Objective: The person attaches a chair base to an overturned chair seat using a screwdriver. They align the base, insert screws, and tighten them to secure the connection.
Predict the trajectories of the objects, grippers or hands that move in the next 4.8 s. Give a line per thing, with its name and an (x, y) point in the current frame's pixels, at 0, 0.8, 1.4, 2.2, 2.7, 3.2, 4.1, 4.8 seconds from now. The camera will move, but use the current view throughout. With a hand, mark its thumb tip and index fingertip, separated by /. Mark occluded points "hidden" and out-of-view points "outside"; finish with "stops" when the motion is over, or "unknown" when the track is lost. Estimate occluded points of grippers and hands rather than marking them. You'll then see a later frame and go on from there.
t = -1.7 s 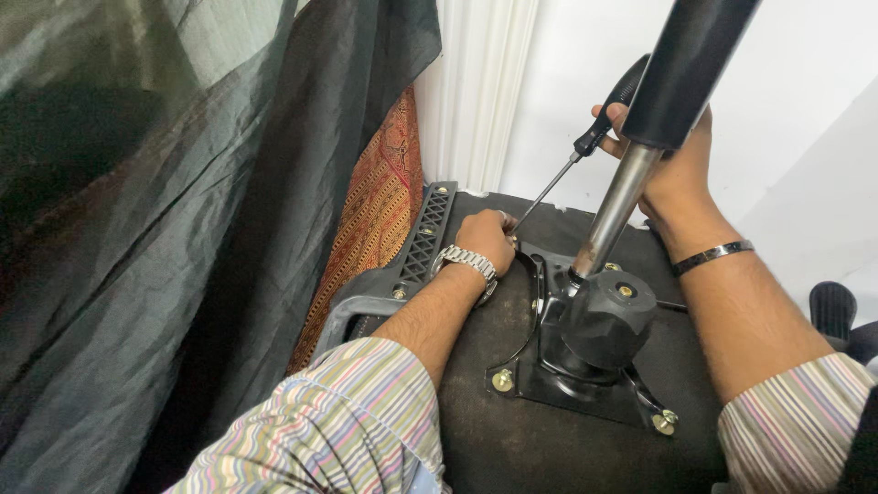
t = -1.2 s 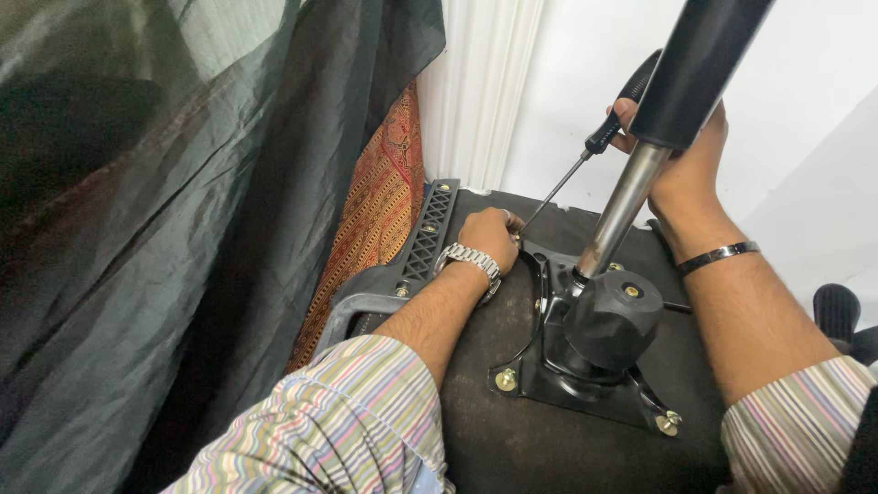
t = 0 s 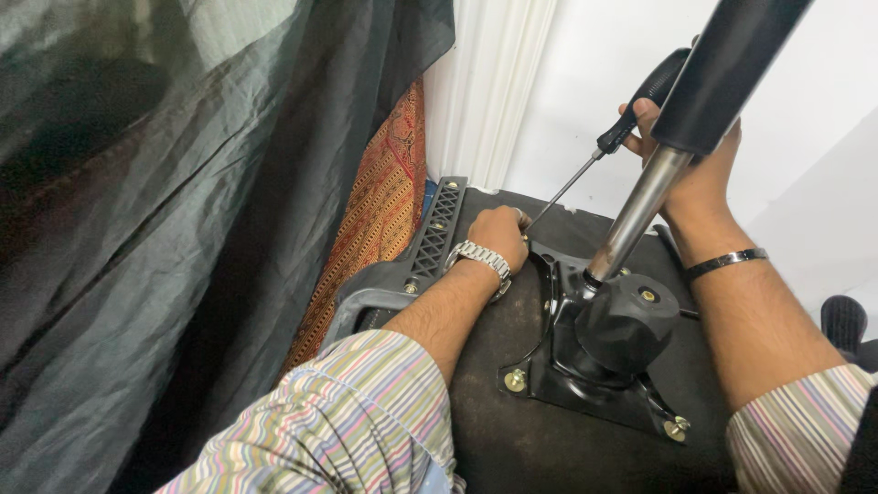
black-handled screwdriver: (610, 140) (580, 123) (578, 131) (592, 113) (575, 118) (587, 108) (573, 121) (577, 120)
left hand: (519, 237)/(529, 224) (520, 237)/(528, 219) (535, 203)/(534, 195) (591, 127)/(585, 105) (585, 132)/(562, 119) (582, 127)/(570, 121) (580, 140)/(561, 116) (581, 137)/(570, 119)
right hand: (636, 103)/(657, 101) (615, 68)/(634, 29) (585, 45)/(623, 25) (629, 22)/(619, 11) (601, 35)/(611, 27) (654, 18)/(590, 39) (589, 43)/(603, 27) (587, 35)/(594, 34)

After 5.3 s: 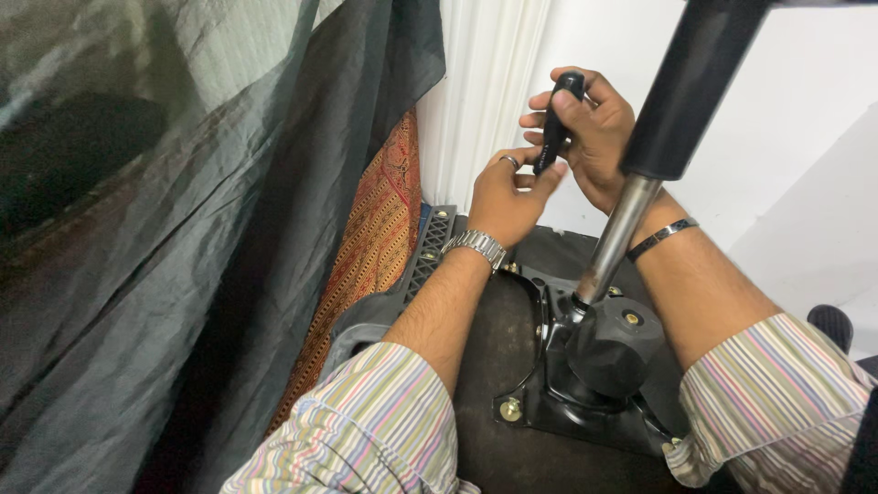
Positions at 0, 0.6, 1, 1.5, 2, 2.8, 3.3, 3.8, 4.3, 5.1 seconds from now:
left hand: (552, 170)/(541, 157) (544, 166)/(537, 148) (557, 174)/(540, 141) (551, 170)/(545, 142) (555, 179)/(539, 156) (536, 216)/(531, 206) (538, 214)/(537, 203) (537, 215)/(534, 204) (538, 215)/(534, 201) (555, 159)/(539, 148)
right hand: (561, 98)/(556, 81) (550, 108)/(558, 77) (544, 105)/(552, 87) (555, 106)/(551, 87) (550, 106)/(565, 79) (574, 94)/(587, 54) (566, 95)/(572, 62) (573, 93)/(574, 60) (576, 95)/(577, 63) (575, 92)/(577, 80)

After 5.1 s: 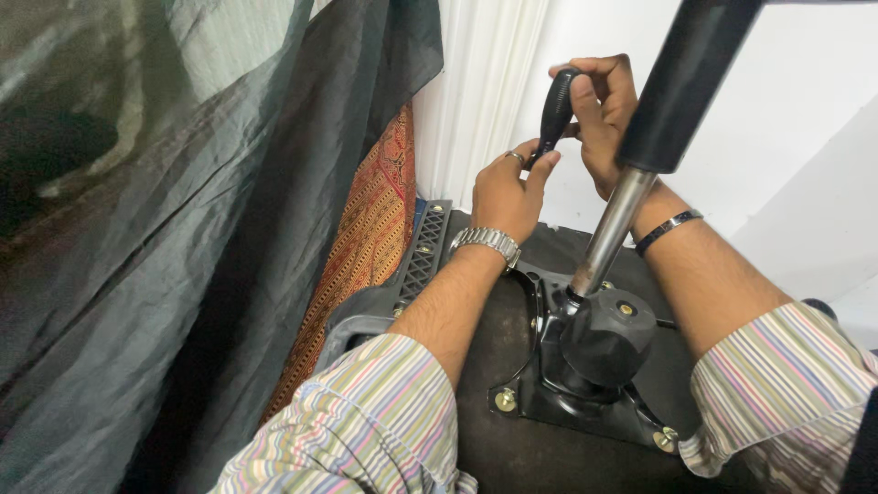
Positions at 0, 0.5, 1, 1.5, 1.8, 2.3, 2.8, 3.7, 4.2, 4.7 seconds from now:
black-handled screwdriver: (543, 148) (540, 155) (549, 150) (542, 157) (546, 160) (556, 156) (551, 162) (552, 168) (540, 162) (540, 163)
left hand: (556, 155)/(540, 144) (553, 159)/(537, 139) (551, 162)/(543, 140) (556, 159)/(539, 137) (556, 164)/(542, 144) (558, 170)/(547, 153) (548, 183)/(539, 170) (526, 226)/(534, 226) stops
right hand: (577, 88)/(580, 75) (551, 95)/(569, 65) (571, 100)/(565, 77) (542, 103)/(571, 66) (550, 98)/(566, 68) (573, 91)/(581, 71) (557, 109)/(582, 78) (572, 96)/(566, 64) (548, 104)/(562, 67) (541, 118)/(567, 71)

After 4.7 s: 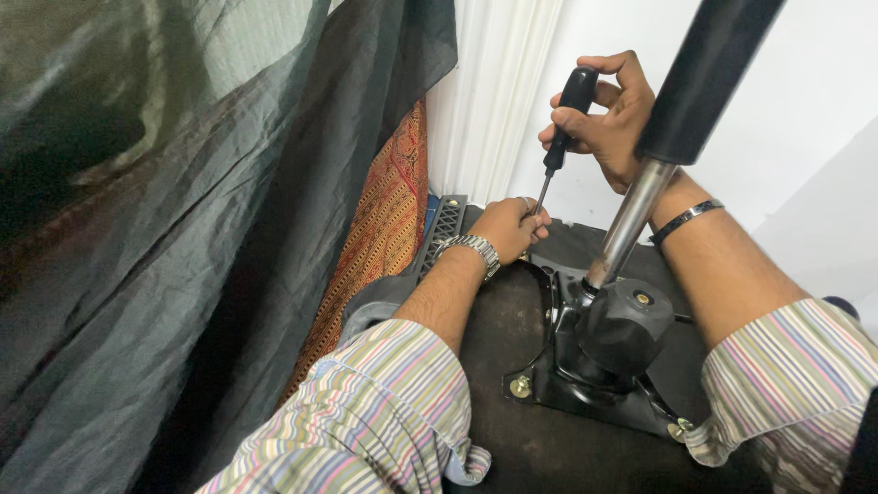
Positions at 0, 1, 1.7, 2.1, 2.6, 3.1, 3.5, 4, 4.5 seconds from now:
black-handled screwdriver: (554, 156) (823, 206) (839, 285) (837, 296) (820, 296) (839, 294) (818, 273) (798, 260) (802, 272)
left hand: (539, 218)/(546, 223) (608, 198)/(604, 245) (622, 192)/(621, 267) (621, 194)/(620, 267) (621, 194)/(620, 269) (659, 155)/(615, 153) (847, 274)/(800, 253) (799, 276)/(779, 257) (822, 263)/(813, 243)
right hand: (557, 111)/(583, 64) outside outside outside outside outside outside (816, 159)/outside (870, 173)/outside

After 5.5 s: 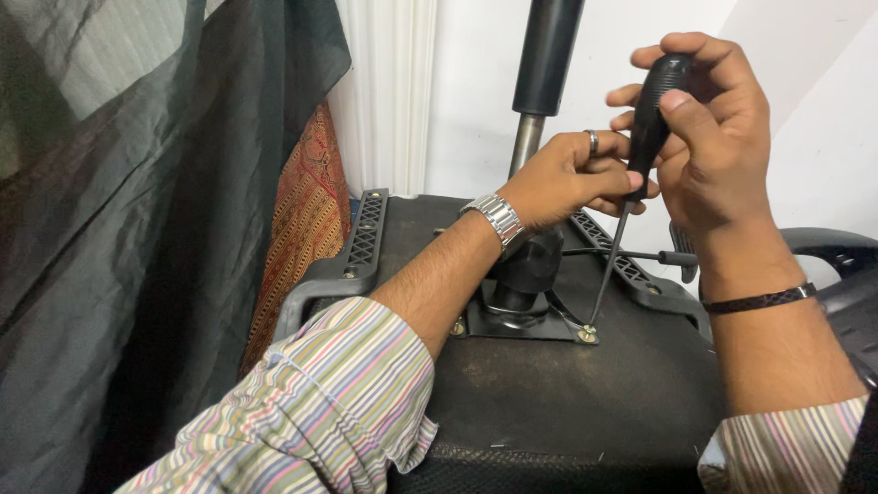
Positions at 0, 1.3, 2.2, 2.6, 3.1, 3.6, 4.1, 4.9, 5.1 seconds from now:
black-handled screwdriver: (637, 181) (636, 178) (657, 186) (658, 190) (645, 189) (649, 187) (640, 186) (652, 186) (647, 190)
left hand: (651, 174)/(650, 163) (651, 182)/(653, 165) (651, 189)/(642, 180) (657, 201)/(636, 203) (656, 180)/(649, 193) (652, 205)/(635, 201) (659, 177)/(645, 193) (652, 208)/(640, 200) (661, 181)/(656, 198)
right hand: (657, 101)/(681, 49) (654, 97)/(670, 50) (651, 102)/(696, 61) (650, 106)/(709, 63) (656, 110)/(698, 62) (634, 104)/(678, 80) (664, 113)/(672, 65) (662, 108)/(700, 78) (681, 122)/(705, 70)

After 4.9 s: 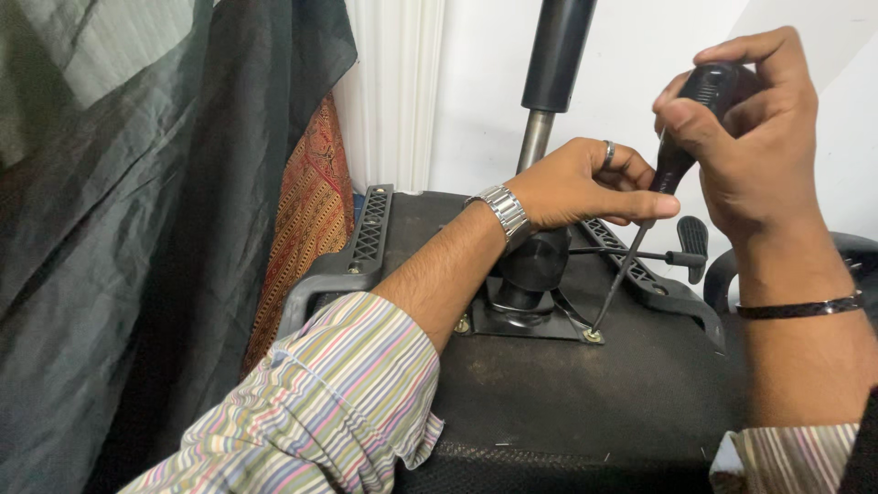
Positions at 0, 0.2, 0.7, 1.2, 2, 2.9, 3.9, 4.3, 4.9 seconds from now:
left hand: (660, 210)/(648, 201) (670, 182)/(664, 198) (661, 191)/(650, 202) (657, 203)/(646, 200) (663, 207)/(640, 197) (682, 191)/(643, 211) (675, 208)/(661, 209) (678, 207)/(673, 188) (683, 214)/(669, 197)
right hand: (675, 107)/(714, 77) (695, 122)/(720, 68) (668, 113)/(692, 62) (664, 112)/(706, 58) (655, 114)/(677, 59) (690, 108)/(686, 66) (677, 125)/(747, 53) (688, 116)/(731, 50) (694, 115)/(729, 51)

